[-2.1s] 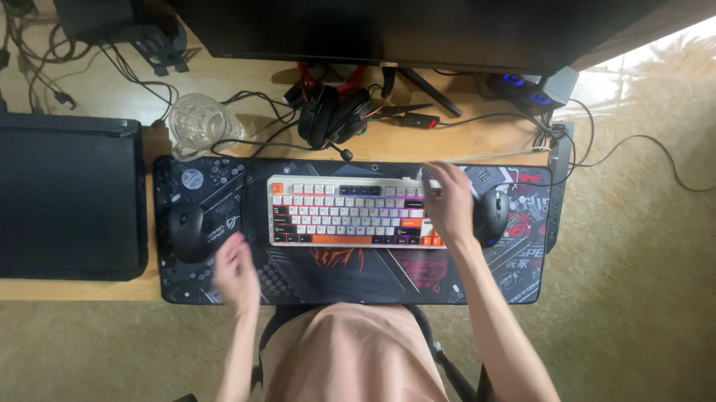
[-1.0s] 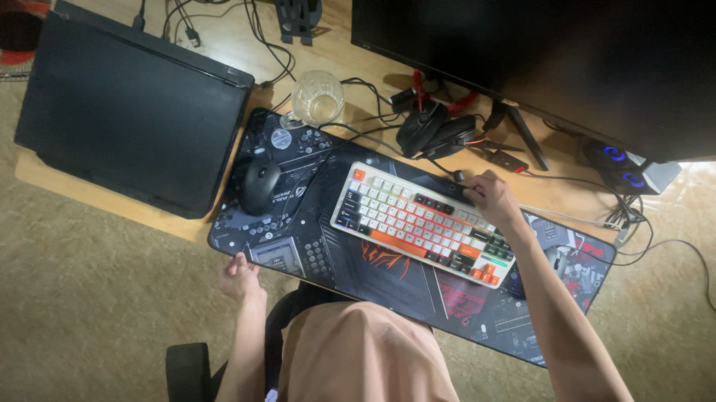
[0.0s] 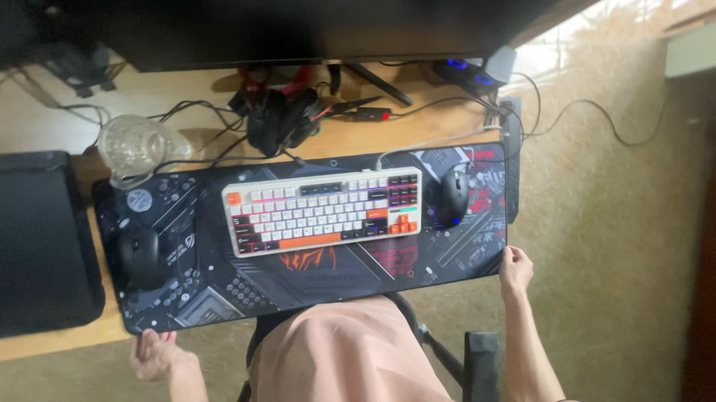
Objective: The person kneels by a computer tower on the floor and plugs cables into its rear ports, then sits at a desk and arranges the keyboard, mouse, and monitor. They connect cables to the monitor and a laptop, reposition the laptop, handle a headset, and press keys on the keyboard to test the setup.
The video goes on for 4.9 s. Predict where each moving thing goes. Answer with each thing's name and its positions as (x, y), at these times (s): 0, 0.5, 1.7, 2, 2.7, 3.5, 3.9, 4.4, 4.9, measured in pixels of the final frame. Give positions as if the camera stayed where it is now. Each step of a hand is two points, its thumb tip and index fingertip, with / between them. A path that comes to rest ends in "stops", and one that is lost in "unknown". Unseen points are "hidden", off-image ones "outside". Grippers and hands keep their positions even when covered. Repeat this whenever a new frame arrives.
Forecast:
black laptop: (45, 246) (45, 246) (45, 246) (45, 246) (45, 246) (45, 246) (25, 252) (46, 249) (73, 249)
left hand: (146, 329)/(138, 333) (135, 315)/(141, 320) (63, 316)/(60, 317) (6, 288)/(7, 285) outside outside outside outside outside
right hand: (506, 245)/(507, 245) (509, 262)/(509, 258) (351, 228)/(347, 217) (198, 273)/(198, 260) (58, 244)/(60, 233) (58, 218)/(67, 203) outside outside (37, 222)/(71, 209)

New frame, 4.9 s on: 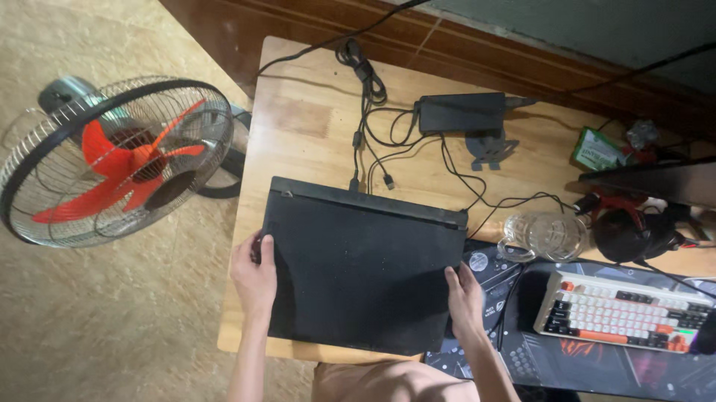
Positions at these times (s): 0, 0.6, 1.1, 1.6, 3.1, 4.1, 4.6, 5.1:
black USB cable: (388, 180) (388, 180) (388, 180) (388, 180) (361, 176) (393, 172) (381, 177) (380, 179)
left hand: (266, 239)/(259, 232) (265, 238)/(260, 235) (266, 234)/(266, 240) (267, 228)/(261, 233) stops
right hand: (449, 268)/(455, 259) (446, 270)/(456, 259) (446, 268)/(445, 257) (415, 191)/(422, 176) (350, 167)/(355, 172) (389, 174)/(397, 172) (376, 170)/(381, 178) (374, 172)/(380, 179)

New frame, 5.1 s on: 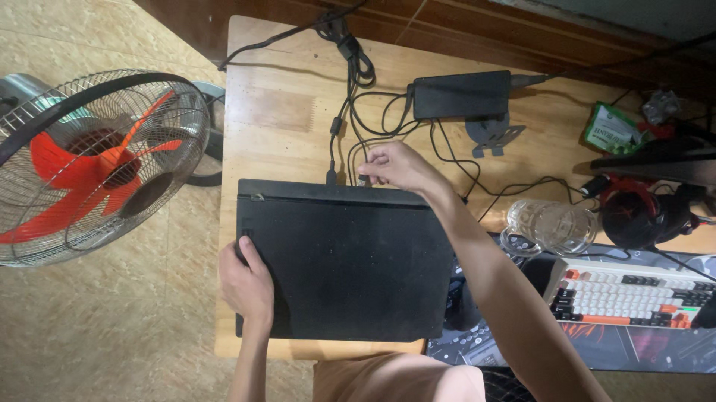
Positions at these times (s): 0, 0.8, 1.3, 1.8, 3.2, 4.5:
black laptop: (345, 260) (343, 262) (343, 262) (341, 252) (325, 243) (321, 242)
thin black USB cable: (465, 199) (465, 199) (466, 194) (462, 227) (453, 244) (455, 241)
right hand: (359, 170)/(366, 176) (357, 172)/(361, 174) (462, 184)/(471, 191) (468, 222)/(465, 221) (461, 244)/(454, 239) (460, 237)/(457, 245)

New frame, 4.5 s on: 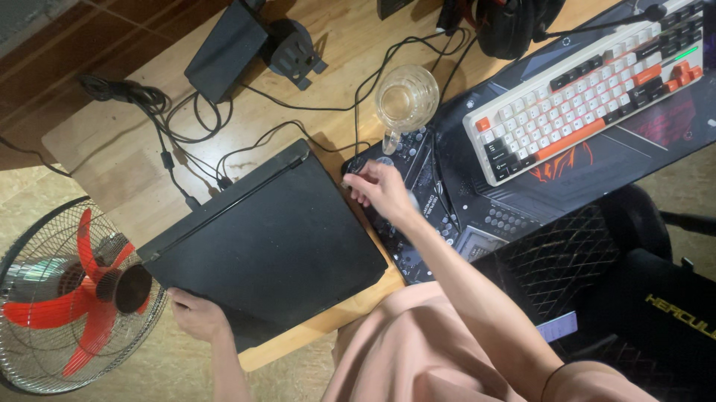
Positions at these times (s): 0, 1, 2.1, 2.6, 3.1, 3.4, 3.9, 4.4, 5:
black USB cable: (224, 181) (224, 181) (219, 177) (216, 160) (233, 173) (235, 173) (242, 170) (242, 164) (242, 164)
thin black USB cable: (348, 183) (348, 187) (348, 151) stops
left hand: (169, 291)/(183, 289) (169, 286)/(180, 287) (168, 284)/(177, 286) (168, 283)/(176, 286) (168, 283)/(176, 285) (169, 282)/(177, 284) (168, 283)/(176, 284) (169, 285)/(179, 288) (184, 291)/(180, 288)
right hand: (347, 178)/(353, 185) (344, 183)/(351, 193) (215, 179)/(216, 168) (201, 155)/(208, 155) (224, 174)/(228, 170) (225, 175)/(231, 172) (235, 178)/(243, 175) (288, 157)/(290, 145) (353, 234)/(355, 209)

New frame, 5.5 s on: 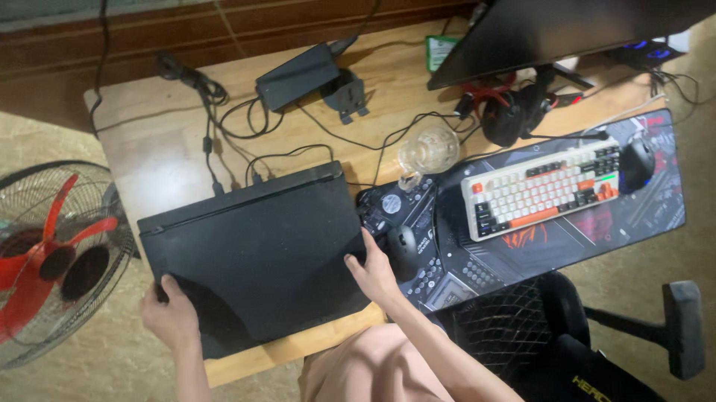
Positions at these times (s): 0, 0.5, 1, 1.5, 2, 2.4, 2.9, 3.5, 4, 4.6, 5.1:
black and red headset: (515, 114) (515, 114) (515, 114) (515, 114) (517, 108) (528, 123) (548, 183) (303, 275) (250, 269) (254, 261) (254, 261)
left hand: (167, 277)/(158, 281) (330, 240)/(326, 227) (500, 179)/(492, 154) (512, 138)/(497, 127) (522, 119)/(481, 116) (549, 141)/(505, 141) (565, 228)/(510, 204) (349, 315)/(304, 314) (287, 303)/(256, 305) (309, 355)/(292, 358) (478, 213)/(450, 205)
right hand: (349, 257)/(364, 228) (502, 222)/(501, 210) (589, 166)/(580, 155) (548, 113)/(545, 105) (528, 108)/(534, 93) (541, 129)/(538, 116) (564, 207)/(563, 174) (343, 290)/(330, 234) (279, 285)/(275, 241) (478, 211)/(471, 193) (590, 174)/(596, 165)

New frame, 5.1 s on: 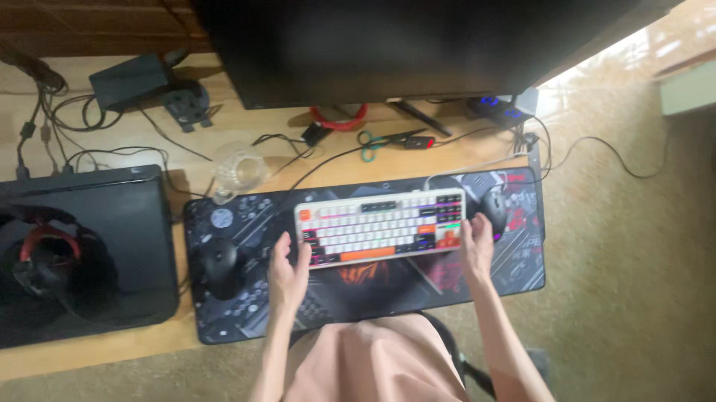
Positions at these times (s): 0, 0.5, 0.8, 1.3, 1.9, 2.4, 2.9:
white and orange keyboard: (380, 229) (378, 231) (386, 226) (390, 198) (392, 207) stops
headset cable with inline controller: (418, 143) (418, 143) (418, 143) (418, 143) (418, 143) (418, 147) (422, 125)
left hand: (303, 246)/(283, 234) (309, 221)/(304, 222) (315, 215)/(309, 215) (321, 188)/(314, 197) (295, 195)/(290, 194) (295, 184)/(289, 181) (297, 165)/(293, 163)
right hand: (464, 222)/(478, 213) (452, 217)/(456, 210) (457, 211)/(454, 211) (460, 182)/(460, 184) (460, 182)/(470, 173) (428, 149)/(424, 136) (436, 127)/(432, 120)

